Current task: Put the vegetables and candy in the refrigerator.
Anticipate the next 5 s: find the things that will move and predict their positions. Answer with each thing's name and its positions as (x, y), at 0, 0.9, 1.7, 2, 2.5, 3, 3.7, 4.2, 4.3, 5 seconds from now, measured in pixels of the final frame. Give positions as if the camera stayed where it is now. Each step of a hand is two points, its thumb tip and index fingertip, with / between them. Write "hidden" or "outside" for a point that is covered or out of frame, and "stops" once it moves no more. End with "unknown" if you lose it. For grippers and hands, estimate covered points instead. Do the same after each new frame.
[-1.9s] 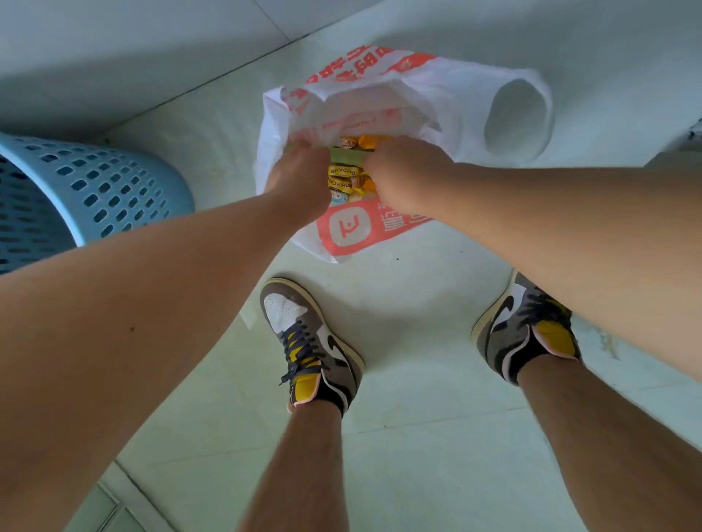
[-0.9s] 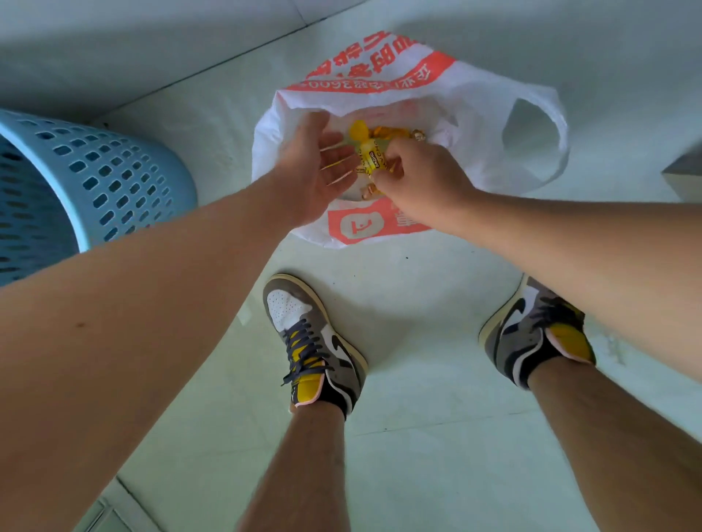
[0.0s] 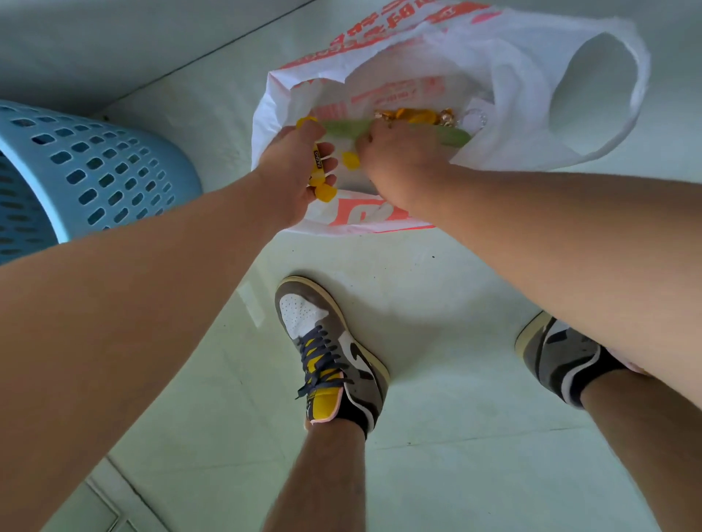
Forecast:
long green bean pod: (378, 132) (378, 132) (383, 139) (379, 59) hidden hidden hidden hidden hidden hidden
yellow wrapped candies: (318, 170) (358, 161) (357, 154) (384, 140) hidden hidden hidden hidden hidden hidden
left hand: (324, 135)/(323, 138) (368, 74)/(380, 130) (332, 156)/(344, 134) (355, 151)/(370, 119) unknown
right hand: (400, 165)/(390, 152) (417, 121)/(419, 140) (412, 132)/(404, 114) (448, 65)/(426, 21) unknown

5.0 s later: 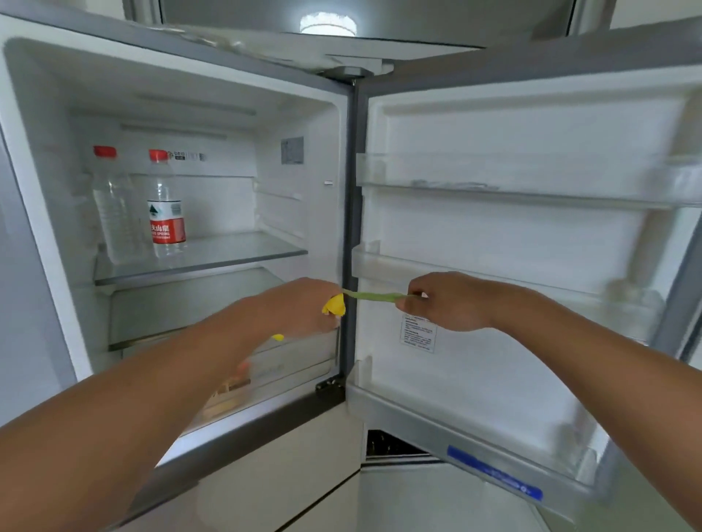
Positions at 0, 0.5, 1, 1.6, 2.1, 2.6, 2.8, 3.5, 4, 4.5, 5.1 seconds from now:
long green bean pod: (382, 297) (406, 305) (405, 321) (342, 319) (253, 348) (226, 340) (252, 373) stops
yellow wrapped candies: (331, 307) (400, 237) (421, 264) (413, 269) stops
clear plastic crisper drawer: (263, 373) (263, 373) (263, 373) (263, 373) (263, 373) (249, 389) (253, 389) (246, 383) (246, 376) (239, 357) (236, 350)
left hand: (337, 317)/(331, 316) (407, 242)/(399, 240) (429, 267)/(418, 258) (365, 249)/(364, 245) (215, 337)/(216, 329) (185, 375)/(187, 364) (192, 379)/(193, 371) (197, 418)/(200, 397) (186, 455)/(189, 395) (179, 415)/(187, 371) (172, 400)/(184, 360)
right hand: (396, 298)/(420, 314) (423, 308)/(445, 324) (422, 324)/(441, 342) (353, 321)/(373, 336) (273, 347)/(281, 353) (248, 338)/(250, 337) (249, 342)/(248, 328) (272, 378)/(281, 359) (263, 386)/(284, 339) (257, 374)/(266, 323) (248, 359)/(254, 321)

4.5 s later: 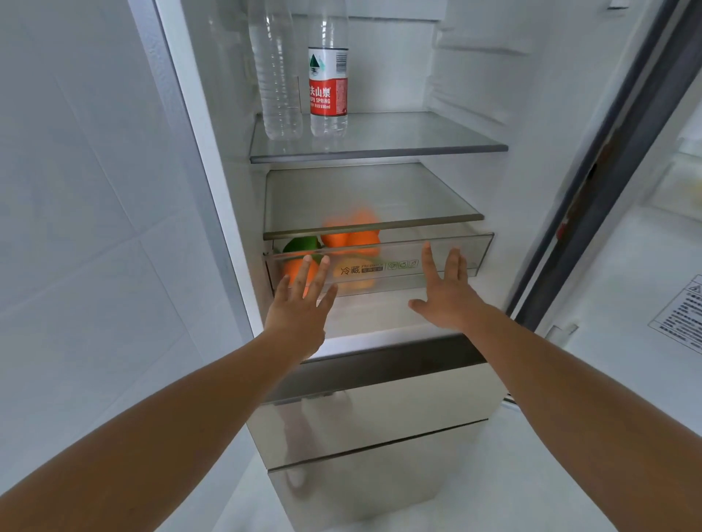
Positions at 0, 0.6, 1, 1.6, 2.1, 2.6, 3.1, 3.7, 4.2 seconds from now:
clear plastic crisper drawer: (378, 264) (375, 254) (370, 241) (370, 241) (370, 241) hidden hidden hidden hidden
left hand: (323, 322)/(334, 278) (317, 303)/(331, 263) (326, 331)/(329, 288) outside outside outside outside outside outside
right hand: (408, 301)/(429, 242) (398, 279)/(411, 234) (399, 304)/(399, 273) (249, 522)/(249, 487) outside outside outside outside outside

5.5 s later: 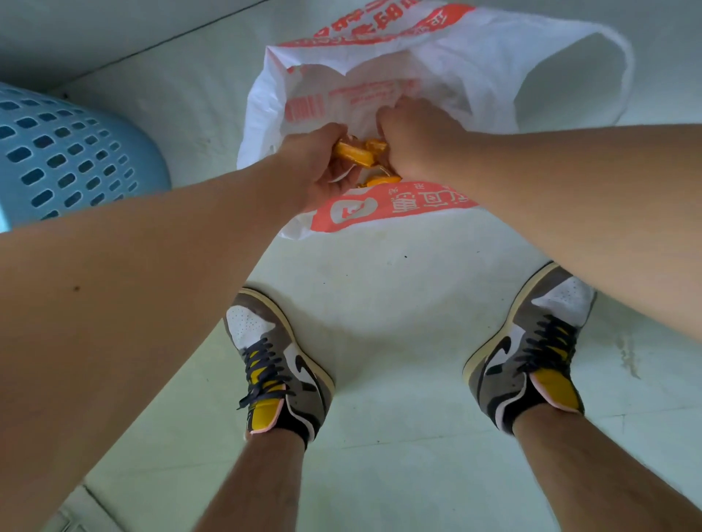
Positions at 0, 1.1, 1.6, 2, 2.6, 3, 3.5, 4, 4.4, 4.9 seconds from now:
pair of orange-gold wrapped candies: (356, 152) (312, 150) (319, 168) (324, 158) (305, 163) (295, 163) (339, 159) outside hidden hidden
single orange-gold wrapped candy: (383, 180) (383, 180) (383, 180) (369, 200) (328, 194) (354, 173) (407, 130) hidden hidden hidden
light blue wrapped candy: hidden hidden (344, 198) (344, 198) (333, 203) (360, 187) (414, 154) hidden hidden hidden
left hand: (348, 133)/(346, 141) (329, 134)/(327, 133) (315, 185)/(329, 175) (311, 181)/(326, 161) (296, 190)/(313, 164) (290, 183)/(301, 177) (336, 201)/(357, 174) unknown
right hand: (391, 146)/(387, 130) (393, 144)/(382, 154) (441, 196)/(437, 181) (397, 188)/(385, 164) (352, 196)/(332, 168) (345, 203)/(323, 171) (416, 163)/(413, 125) outside unknown

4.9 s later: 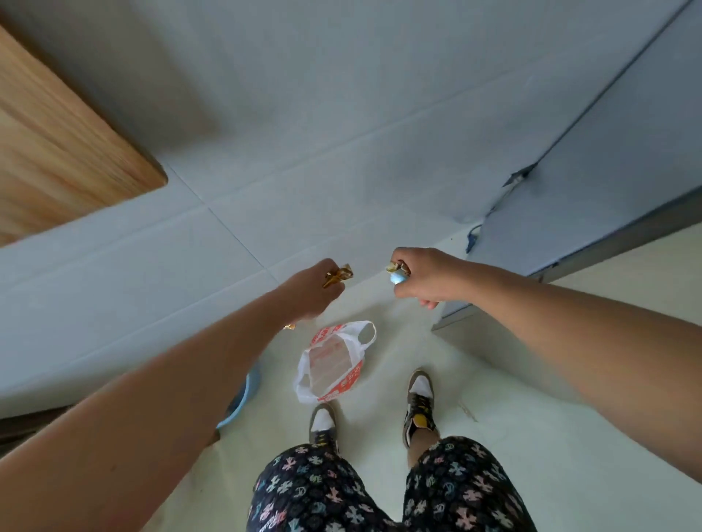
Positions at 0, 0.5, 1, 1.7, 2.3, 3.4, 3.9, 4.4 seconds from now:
pair of orange-gold wrapped candies: (332, 279) (454, 254) hidden hidden hidden hidden hidden hidden
single orange-gold wrapped candy: (398, 268) (632, 334) hidden hidden hidden hidden hidden hidden
light blue wrapped candy: (398, 277) (589, 330) hidden hidden hidden hidden hidden hidden
left hand: (341, 281)/(338, 280) (461, 265)/(455, 267) unknown
right hand: (401, 289)/(398, 278) (589, 354)/(591, 331) unknown

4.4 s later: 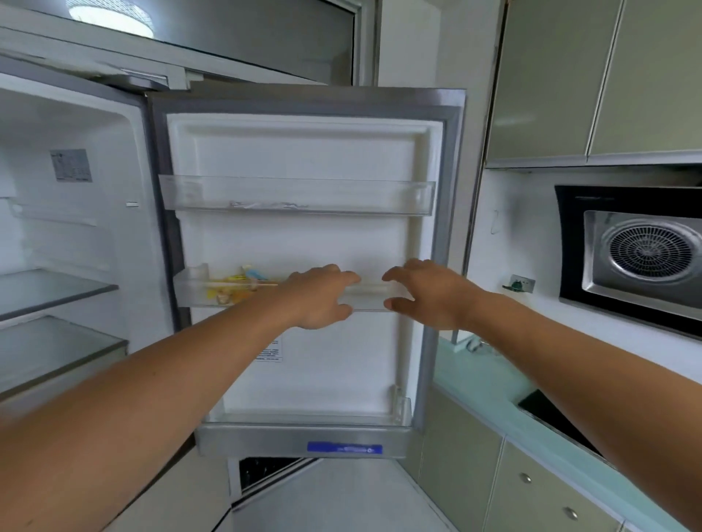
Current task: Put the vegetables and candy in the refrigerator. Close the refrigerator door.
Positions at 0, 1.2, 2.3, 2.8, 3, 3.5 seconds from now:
refrigerator door: (307, 274) (281, 311) outside outside outside outside
left hand: (354, 306)/(360, 275) (257, 376)/(241, 336) outside outside outside outside
right hand: (386, 299)/(384, 275) (407, 269)/(427, 171) unknown

